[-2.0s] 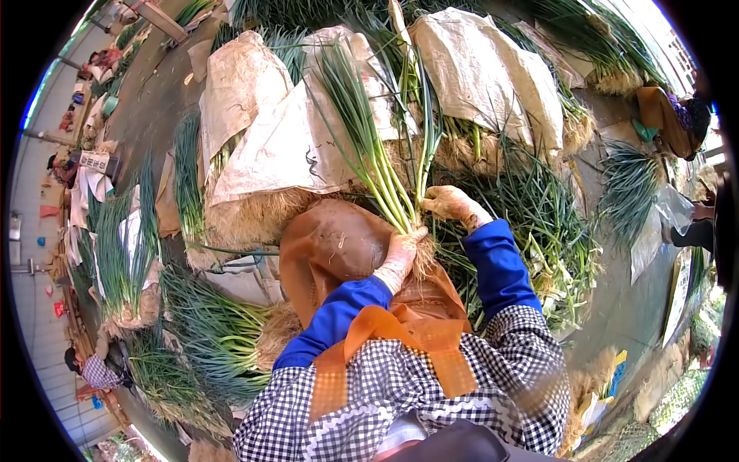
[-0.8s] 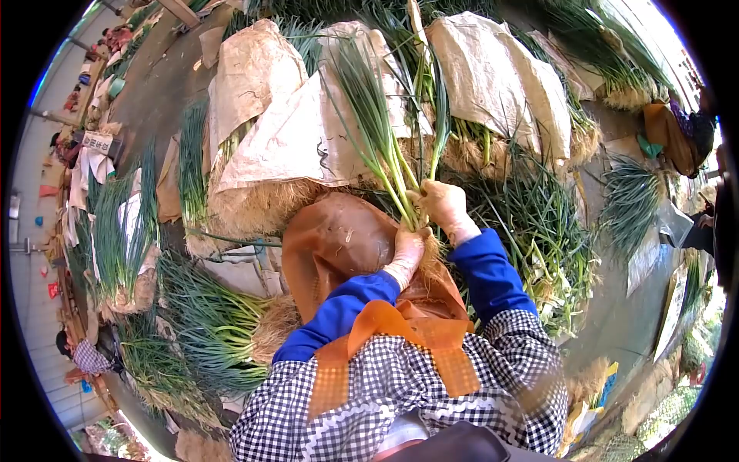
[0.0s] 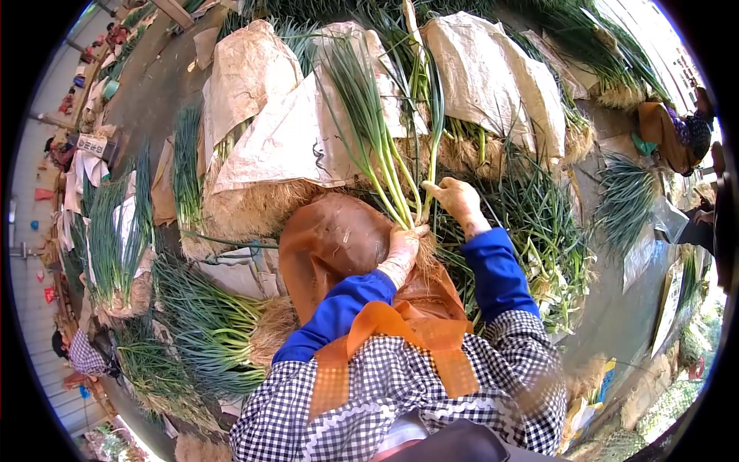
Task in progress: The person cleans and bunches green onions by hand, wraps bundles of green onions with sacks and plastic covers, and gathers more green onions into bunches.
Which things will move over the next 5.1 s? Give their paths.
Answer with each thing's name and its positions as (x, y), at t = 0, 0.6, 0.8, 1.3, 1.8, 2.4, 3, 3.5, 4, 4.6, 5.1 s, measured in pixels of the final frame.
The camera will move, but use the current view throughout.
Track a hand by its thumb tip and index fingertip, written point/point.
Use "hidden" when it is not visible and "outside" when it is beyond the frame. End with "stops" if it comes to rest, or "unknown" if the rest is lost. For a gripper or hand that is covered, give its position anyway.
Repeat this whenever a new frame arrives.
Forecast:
bunch of green onions: (383, 159) (383, 160) (387, 158) (385, 158) (384, 159) (386, 154) (332, 131) (375, 162) (376, 167) (381, 165) (393, 157)
left hand: (427, 229)/(424, 218) (425, 224)/(422, 216) (427, 227)/(422, 217) (426, 225)/(421, 216) (426, 226)/(418, 214) (416, 212)/(427, 210) (385, 196)/(386, 181) (436, 234)/(435, 226) (427, 228)/(428, 222) (429, 231)/(427, 222) (431, 234)/(427, 223)
right hand: (428, 186)/(441, 192) (452, 237)/(457, 235) (425, 206)/(424, 195) (448, 232)/(455, 224) (420, 218)/(422, 218) (424, 225)/(420, 234) (448, 143)/(458, 143) (447, 202)/(448, 209) (445, 234)/(445, 237) (464, 238)/(459, 243) (421, 181)/(435, 183)

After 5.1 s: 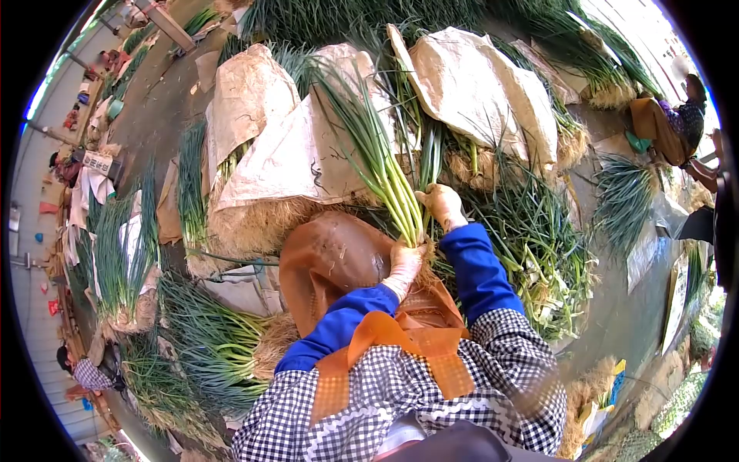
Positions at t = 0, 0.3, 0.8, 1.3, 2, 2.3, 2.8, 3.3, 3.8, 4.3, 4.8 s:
bunch of green onions: (387, 173) (383, 178) (378, 177) (376, 179) (374, 176) (375, 176) (367, 175) (337, 178) (275, 112) (387, 181) (386, 182)
left hand: (426, 245)/(422, 235) (422, 240)/(418, 230) (421, 239)/(425, 234) (419, 236)/(423, 233) (416, 233)/(419, 228) (408, 234)/(419, 228) (393, 234)/(411, 224) (365, 231)/(387, 220) (334, 180)/(343, 154) (435, 262)/(438, 255) (428, 254)/(432, 245)
right hand: (415, 195)/(428, 196) (437, 241)/(440, 251) (420, 207)/(413, 209) (441, 248)/(440, 247) (440, 248)/(439, 252) (431, 224)/(423, 216) (446, 226)/(448, 220) (456, 189)/(452, 198) (455, 168)/(464, 173) (441, 217)/(451, 222) (498, 250)/(503, 256)

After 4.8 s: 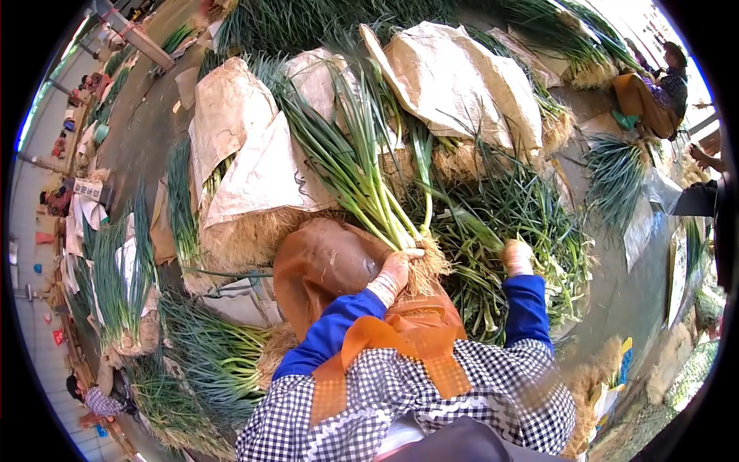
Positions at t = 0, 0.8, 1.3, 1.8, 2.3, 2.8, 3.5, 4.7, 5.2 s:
bunch of green onions: (369, 185) (358, 182) (349, 182) (361, 181) (367, 174) (302, 167) (361, 191) (351, 187) (357, 196)
left hand: (418, 253)/(421, 244) (409, 251)/(421, 240) (386, 238)/(402, 222) (402, 247)/(413, 237) (410, 235)/(419, 232) (360, 220)/(363, 215) (414, 248)/(413, 240) (408, 245)/(408, 235) (406, 255)/(409, 248)
right hand: (489, 243)/(495, 248) (419, 216)/(407, 217) (442, 243)/(446, 248) (421, 239)/(426, 247) (418, 227)/(423, 227) (435, 156)/(442, 160) (417, 216)/(425, 224) (475, 236)/(471, 247) (442, 248)/(442, 249)

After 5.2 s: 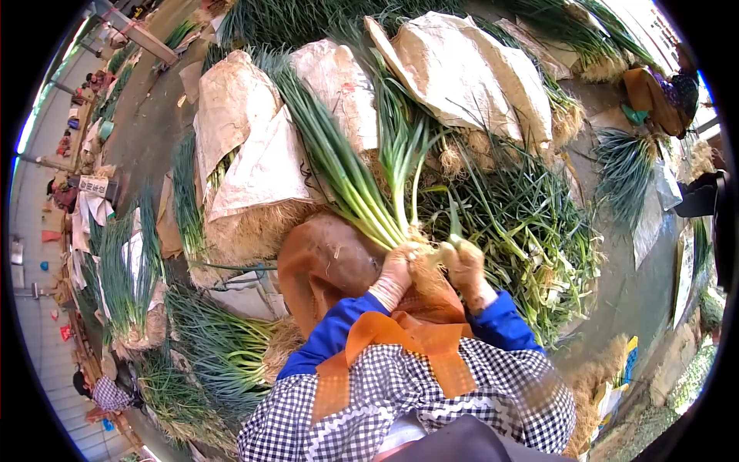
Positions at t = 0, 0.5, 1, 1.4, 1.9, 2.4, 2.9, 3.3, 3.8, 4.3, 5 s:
bunch of green onions: (364, 187) (363, 182) (365, 186) (364, 184) (363, 183) (368, 184) (374, 194) (359, 204) (373, 203) (372, 206) (277, 228)
left hand: (413, 248)/(416, 240) (397, 243)/(414, 223) (394, 244)/(406, 230) (393, 244)/(406, 230) (390, 240)/(405, 223) (401, 244)/(410, 234) (409, 250)/(417, 236) (390, 254)/(405, 227) (407, 261)/(419, 247) (412, 261)/(422, 244) (251, 272)/(288, 236)
right hand: (450, 241)/(449, 242) (410, 194)/(392, 200) (463, 250)/(462, 259) (415, 221)/(411, 220) (458, 251)/(468, 247) (436, 231)/(439, 241) (425, 226)/(418, 215) (455, 207)/(444, 210) (414, 247)/(419, 246) (415, 253)/(412, 242) (361, 233)/(355, 206)

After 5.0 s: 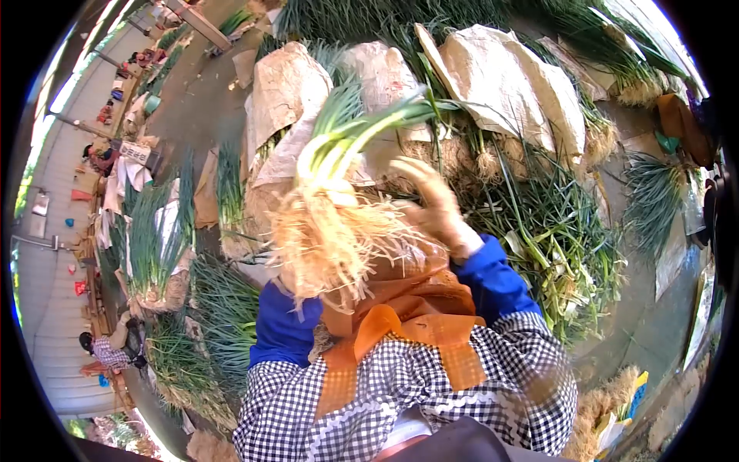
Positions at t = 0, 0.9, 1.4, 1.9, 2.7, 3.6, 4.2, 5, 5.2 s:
bunch of green onions: (326, 171) (255, 193) (263, 195) (280, 190) (272, 198) (253, 210) (195, 232) (216, 343) (261, 335)
left hand: (295, 205)/(334, 181) (219, 240)/(254, 181) (227, 216)/(262, 180) (231, 215)/(266, 182) (230, 218)/(263, 187) (205, 236)/(235, 206) (156, 272)/(176, 237) (233, 343)/(236, 337) (279, 328)/(283, 324)
right hand: (396, 202)/(394, 176) (383, 157)/(382, 163) (368, 169)/(370, 166) (310, 176)/(315, 164) (424, 189)/(431, 185) (305, 208)/(302, 195) (447, 190)/(452, 188) (483, 197)/(491, 191) (499, 196)/(497, 192)

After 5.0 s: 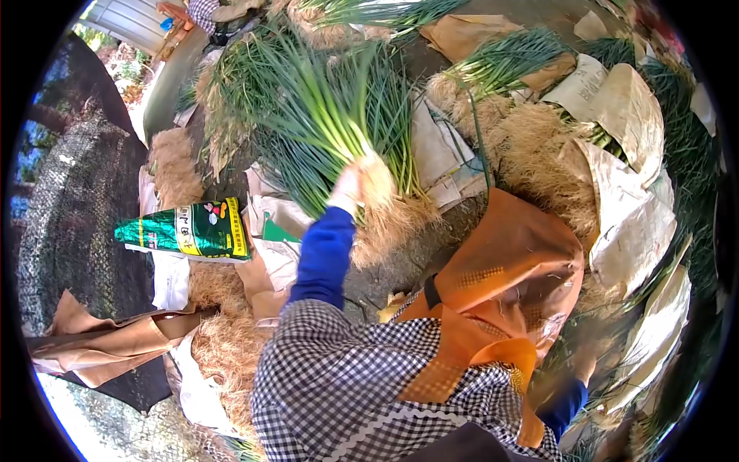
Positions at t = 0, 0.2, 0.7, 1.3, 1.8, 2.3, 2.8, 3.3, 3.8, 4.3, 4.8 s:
bunch of green onions: (341, 127) (367, 168) (366, 173) (366, 173) hidden hidden hidden hidden hidden hidden hidden
large pile of cleaned green onions: (333, 144) (333, 144) (333, 144) (333, 144) (342, 164) (360, 173) (360, 173) (360, 173) (351, 164) (353, 168) (345, 172)
white sack with green stripe: (281, 229) (281, 229) (281, 229) (281, 229) (281, 229) (281, 229) (281, 229) (267, 218) (283, 187) (265, 216) (272, 214)
left hand: (371, 160)/(376, 157) (399, 194)/(402, 194) (371, 197)/(356, 186) (332, 204)/(329, 197) (340, 189)/(339, 190) (309, 307)/(311, 310) (281, 242)/(269, 247) (254, 249)/(255, 245) (288, 225)/(290, 212) (291, 179)/(268, 189) (280, 231)/(264, 241)
right hand: (579, 347)/(582, 351) (580, 360)/(582, 357) (590, 356)/(594, 358) (485, 180)/(489, 171) (377, 196)/(366, 170) (436, 147)/(440, 145) (436, 140)/(437, 134) (415, 127)/(410, 128) (335, 145)/(338, 138) (392, 145)/(389, 135) (456, 141)/(454, 138)

